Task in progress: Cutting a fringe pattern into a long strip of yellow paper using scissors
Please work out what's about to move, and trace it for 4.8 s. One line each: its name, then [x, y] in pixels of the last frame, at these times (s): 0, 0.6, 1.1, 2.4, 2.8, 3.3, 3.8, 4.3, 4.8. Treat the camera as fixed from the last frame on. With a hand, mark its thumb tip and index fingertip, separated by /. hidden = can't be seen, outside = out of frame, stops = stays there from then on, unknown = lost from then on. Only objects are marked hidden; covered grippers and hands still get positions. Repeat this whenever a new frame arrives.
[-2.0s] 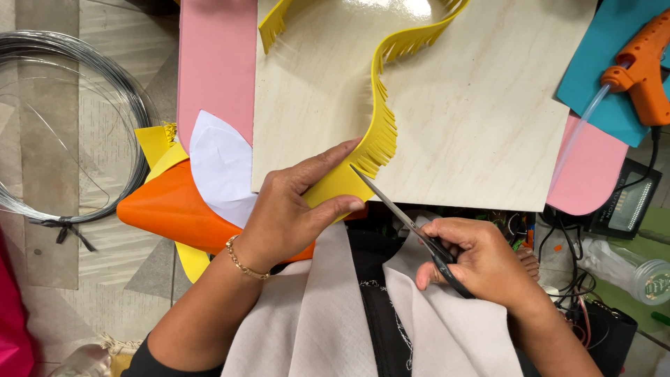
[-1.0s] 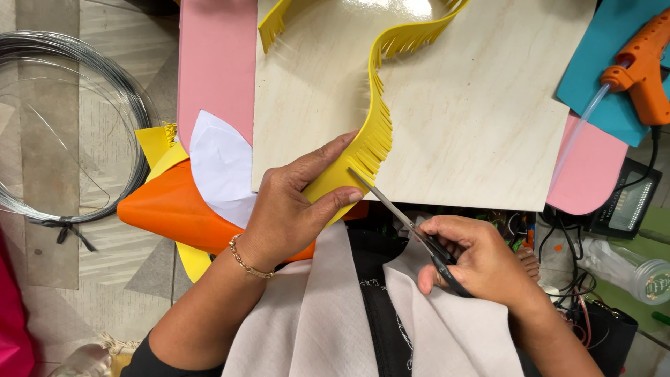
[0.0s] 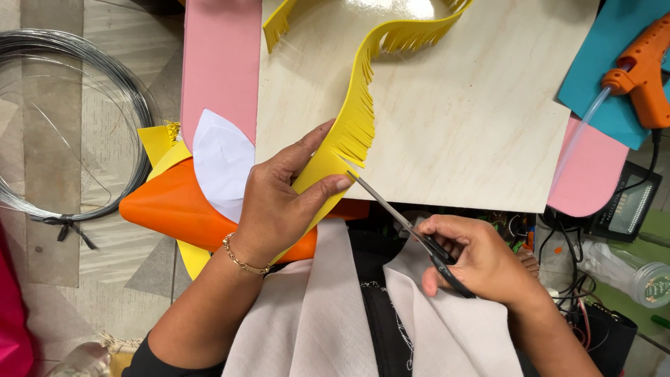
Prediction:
long yellow fringed strip: [358, 99] [376, 104] [358, 100] [372, 105] [376, 102] [372, 100] [374, 101] [365, 97] [349, 98]
left hand: [348, 179]/[333, 124] [364, 192]/[358, 137] [353, 179]/[337, 126] [367, 197]/[354, 138] [356, 190]/[347, 135] [355, 179]/[347, 131] [361, 185]/[353, 137] [352, 181]/[342, 130] [345, 170]/[328, 123]

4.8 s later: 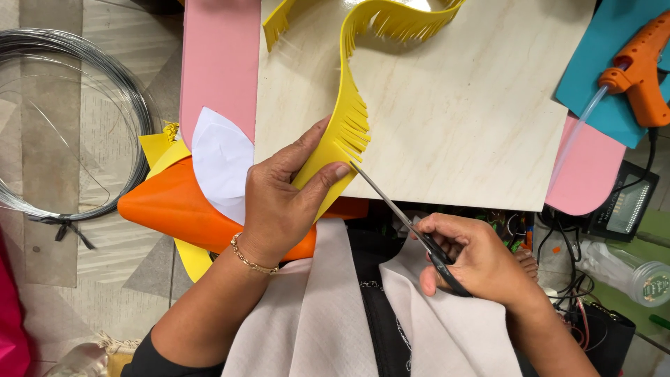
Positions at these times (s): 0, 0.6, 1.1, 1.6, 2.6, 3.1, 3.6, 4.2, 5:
long yellow fringed strip: [348, 94] [364, 96] [365, 96] [342, 92] [359, 93] [368, 97] [368, 97] [368, 95] [349, 91]
left hand: [344, 167]/[327, 120] [358, 180]/[347, 132] [358, 180]/[349, 133] [343, 166]/[323, 120] [352, 174]/[339, 125] [361, 181]/[352, 135] [362, 179]/[352, 133] [354, 178]/[345, 128] [345, 171]/[330, 120]

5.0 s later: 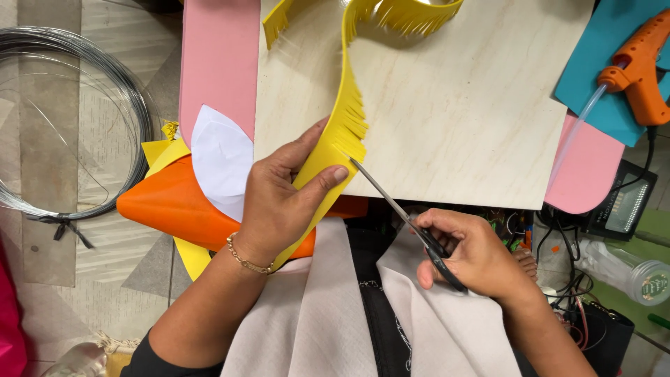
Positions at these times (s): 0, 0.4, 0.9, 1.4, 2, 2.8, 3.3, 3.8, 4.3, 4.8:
long yellow fringed strip: [349, 89] [366, 96] [368, 101] [368, 100] [360, 98] [365, 99] [352, 95] [365, 99] stops
left hand: [345, 169]/[330, 118] [356, 181]/[345, 130] [360, 188]/[350, 135] [361, 186]/[351, 135] [357, 184]/[346, 133] [361, 189]/[349, 133] [339, 175]/[328, 124] [347, 179]/[343, 132] [354, 182]/[349, 133] [355, 185]/[350, 135]
right hand: [413, 275]/[414, 233] [409, 282]/[415, 239] [407, 285]/[418, 239] [404, 284]/[416, 238] [400, 277]/[419, 247] [405, 283]/[414, 244] [411, 282]/[417, 241] [405, 282]/[413, 234] [406, 281]/[412, 242] [403, 279]/[411, 239]

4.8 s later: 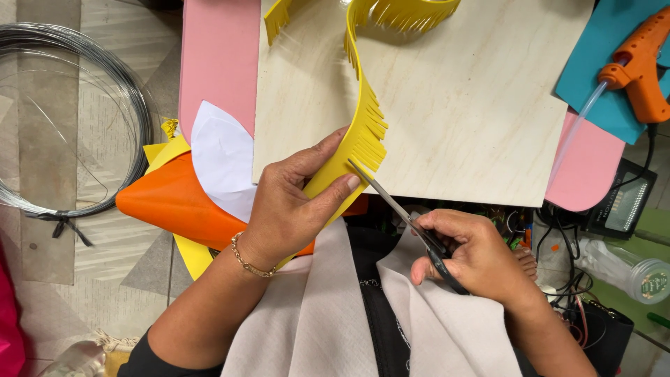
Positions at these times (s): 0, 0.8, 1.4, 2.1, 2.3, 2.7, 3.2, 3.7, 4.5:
long yellow fringed strip: [366, 92] [366, 94] [363, 90] [366, 94] [368, 95] [356, 89] [364, 89] [368, 90] [350, 87]
left hand: [356, 180]/[351, 130] [357, 177]/[349, 128] [351, 173]/[340, 124] [361, 184]/[348, 128] [361, 184]/[350, 128] [344, 174]/[335, 116] [352, 178]/[341, 118] [354, 183]/[345, 124] [346, 171]/[330, 113]

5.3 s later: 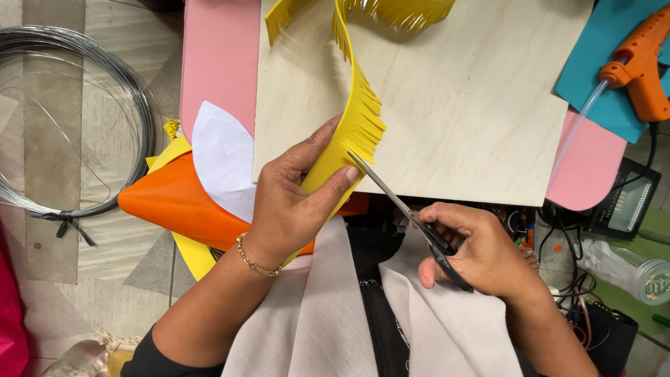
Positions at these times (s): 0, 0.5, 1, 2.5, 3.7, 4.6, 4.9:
long yellow fringed strip: [361, 87] [370, 90] [364, 89] [371, 93] [364, 87] [371, 86] [379, 86]
left hand: [354, 170]/[343, 117] [362, 178]/[352, 125] [358, 172]/[344, 116] [367, 182]/[355, 125] [358, 170]/[347, 116] [350, 172]/[340, 114] [358, 172]/[347, 116]
right hand: [411, 275]/[417, 231] [407, 272]/[416, 236] [414, 281]/[423, 235] [413, 264]/[422, 244] [417, 281]/[423, 239] stops

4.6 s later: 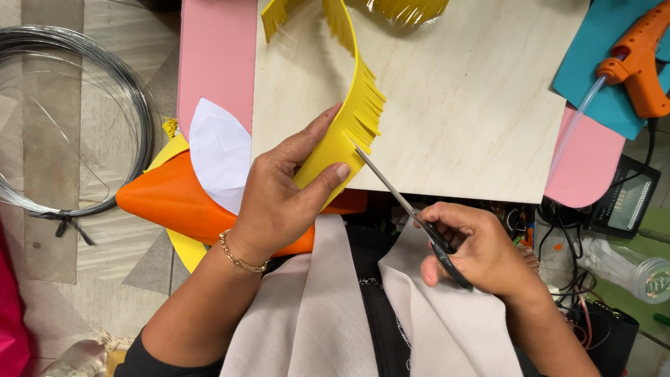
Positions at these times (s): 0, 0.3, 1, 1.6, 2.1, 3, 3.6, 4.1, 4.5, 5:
left hand: [345, 167]/[335, 110] [352, 168]/[341, 112] [360, 175]/[351, 121] [358, 176]/[350, 122] [359, 172]/[354, 120] [358, 174]/[353, 122] [352, 168]/[342, 112] [359, 174]/[352, 122] [352, 168]/[341, 114] [354, 180]/[350, 114]
right hand: [414, 274]/[420, 231] [413, 274]/[421, 233] [411, 265]/[415, 233] [423, 255]/[418, 239] [411, 276]/[419, 234] [413, 278]/[419, 235] [418, 277]/[421, 236] [405, 265]/[419, 239] [415, 276]/[421, 232] [407, 265]/[421, 237]

